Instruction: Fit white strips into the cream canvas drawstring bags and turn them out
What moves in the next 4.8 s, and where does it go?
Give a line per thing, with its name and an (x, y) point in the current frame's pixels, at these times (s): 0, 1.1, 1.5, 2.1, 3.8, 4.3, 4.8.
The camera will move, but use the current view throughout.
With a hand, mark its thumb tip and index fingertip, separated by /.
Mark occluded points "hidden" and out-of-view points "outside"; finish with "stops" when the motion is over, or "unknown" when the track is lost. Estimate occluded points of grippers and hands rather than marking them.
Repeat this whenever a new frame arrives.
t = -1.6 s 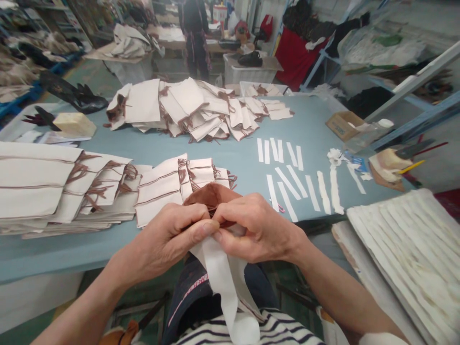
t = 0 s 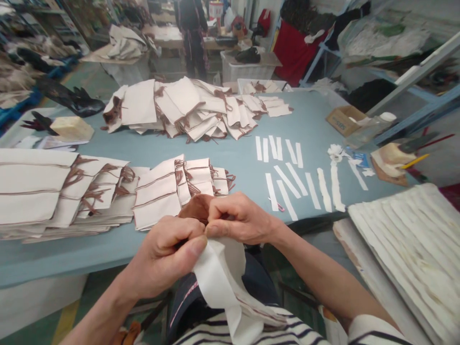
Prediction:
cream canvas bag with brown lining: (224, 264) (207, 214) (189, 206) (180, 199) (118, 264) outside outside
white fabric strip: (216, 284) (184, 213) (152, 200) (177, 204) outside (7, 275) hidden
cream canvas bag with brown lining: (158, 192) (158, 192) (158, 192) (158, 192) (158, 192) (158, 192) (108, 204)
left hand: (205, 235)/(182, 259) (184, 167)/(164, 186) (145, 159)/(142, 179) (175, 167)/(161, 188) (124, 238)/(121, 246) outside outside
right hand: (200, 233)/(220, 232) (231, 162)/(233, 182) (213, 178)/(228, 180) (180, 159)/(187, 177) (182, 212)/(194, 219) unknown

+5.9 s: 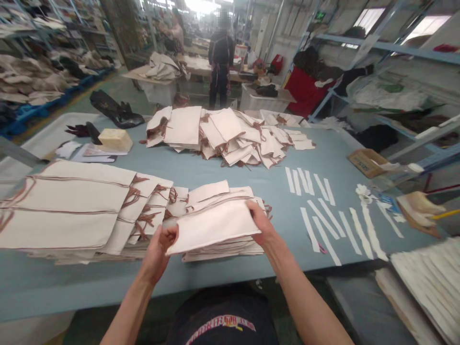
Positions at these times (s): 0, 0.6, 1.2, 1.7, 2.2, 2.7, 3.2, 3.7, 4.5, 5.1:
cream canvas bag with brown lining: (214, 226) (296, 223) (342, 280) (374, 331) outside outside (375, 343) (342, 307) (335, 312) (340, 306)
left hand: (169, 224)/(183, 232) (257, 241)/(250, 227) (341, 262)/(328, 274) (359, 315)/(357, 331) outside (378, 340)/outside (357, 314)/(352, 331) (353, 304)/(351, 327) (347, 305)/(348, 338) (358, 310)/(375, 335)

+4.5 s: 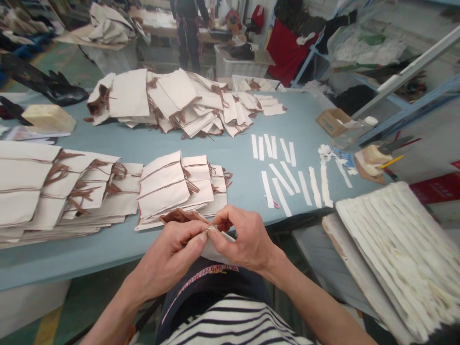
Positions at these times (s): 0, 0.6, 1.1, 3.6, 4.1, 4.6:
cream canvas bag with brown lining: (208, 241) (214, 236) (209, 232) hidden (215, 216) (211, 226)
white fabric strip: (267, 189) (267, 189) (267, 189) (257, 181) (208, 190) (205, 198)
left hand: (208, 232)/(207, 257) (215, 234)/(228, 251) (205, 221)/(203, 240) unknown
right hand: (211, 228)/(215, 230) (219, 230)/(221, 229) (214, 235)/(218, 240) (262, 156)/(252, 170) (219, 184)/(218, 193) (206, 192)/(207, 195)

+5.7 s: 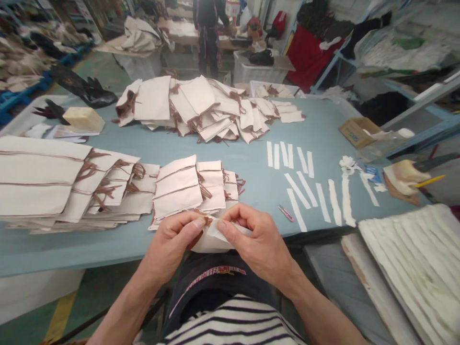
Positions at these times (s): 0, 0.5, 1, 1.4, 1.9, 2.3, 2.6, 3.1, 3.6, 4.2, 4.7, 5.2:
cream canvas bag with brown lining: (207, 240) (206, 242) (206, 233) (212, 229) (206, 222) (205, 232) (209, 235) (212, 234) (215, 239) (231, 261) (233, 269) (243, 279)
white fabric strip: (221, 231) (218, 226) (219, 223) (226, 221) (225, 234) (223, 235) (227, 236) (231, 226) (227, 242) (236, 275) (238, 282) (244, 292)
left hand: (204, 219)/(199, 239) (204, 220)/(198, 241) (205, 217)/(197, 235) (211, 220)/(211, 221) (209, 224)/(215, 227) (208, 218)/(210, 225) (210, 216)/(218, 222) (210, 213)/(216, 216) (210, 221)/(217, 226) (211, 241)/(220, 249) (215, 245)/(223, 249) (219, 249)/(227, 253)
right hand: (217, 223)/(220, 231) (214, 219)/(221, 226) (213, 214)/(215, 220) (215, 210)/(218, 217) (212, 216)/(219, 225) (211, 205)/(224, 221) (226, 197)/(227, 204) (232, 244)/(244, 248) (264, 255)/(266, 246) (219, 243)/(239, 240) (226, 252)/(236, 248) (232, 254)/(240, 254)

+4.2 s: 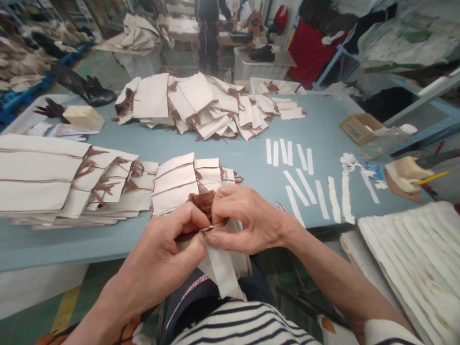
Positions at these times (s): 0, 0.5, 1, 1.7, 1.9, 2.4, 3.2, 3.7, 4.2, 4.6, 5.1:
cream canvas bag with brown lining: (219, 254) (221, 261) (231, 271) (237, 265) (239, 263) (239, 257) (241, 253) (239, 258) (224, 256) (223, 260) (231, 265)
white fabric strip: (224, 267) (225, 273) (231, 284) (243, 278) (246, 275) (246, 269) (236, 270) (231, 272) (235, 286) (237, 300) (241, 314)
left hand: (201, 234)/(209, 242) (204, 238)/(212, 242) (208, 242)/(216, 246) (232, 240)/(227, 250) (230, 237)/(230, 242) (228, 234)/(230, 238) (208, 241)/(230, 236) (203, 246)/(229, 239) (214, 243)/(210, 265) (213, 263)/(217, 272) (229, 267)/(216, 289)
right hand: (208, 237)/(228, 233) (213, 244)/(225, 242) (221, 247)/(229, 247) (234, 241)/(240, 242) (238, 239)/(242, 241) (235, 237)/(238, 238) (226, 239)/(230, 238) (225, 237)/(225, 240) (232, 243)/(231, 254) (232, 256)/(230, 265) (243, 268)/(238, 272)

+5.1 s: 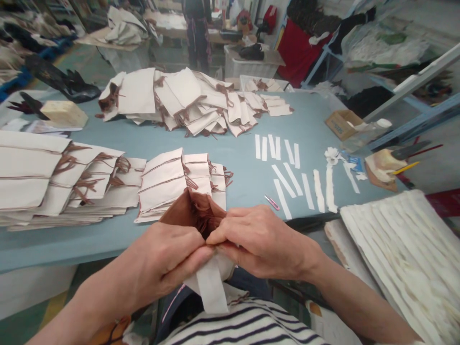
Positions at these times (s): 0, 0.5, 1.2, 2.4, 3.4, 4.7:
cream canvas bag with brown lining: (205, 244) (211, 243) (198, 232) (194, 257) (186, 248) (184, 261)
left hand: (204, 246)/(191, 268) (208, 262)/(182, 290) (168, 212)/(179, 190) (191, 217)/(184, 232) (186, 205)/(188, 221) (191, 218)/(187, 227)
right hand: (214, 244)/(212, 250) (219, 233)/(224, 225) (191, 207)/(208, 206) (190, 216)/(198, 216) (197, 204)/(195, 211) (193, 214)/(195, 215)

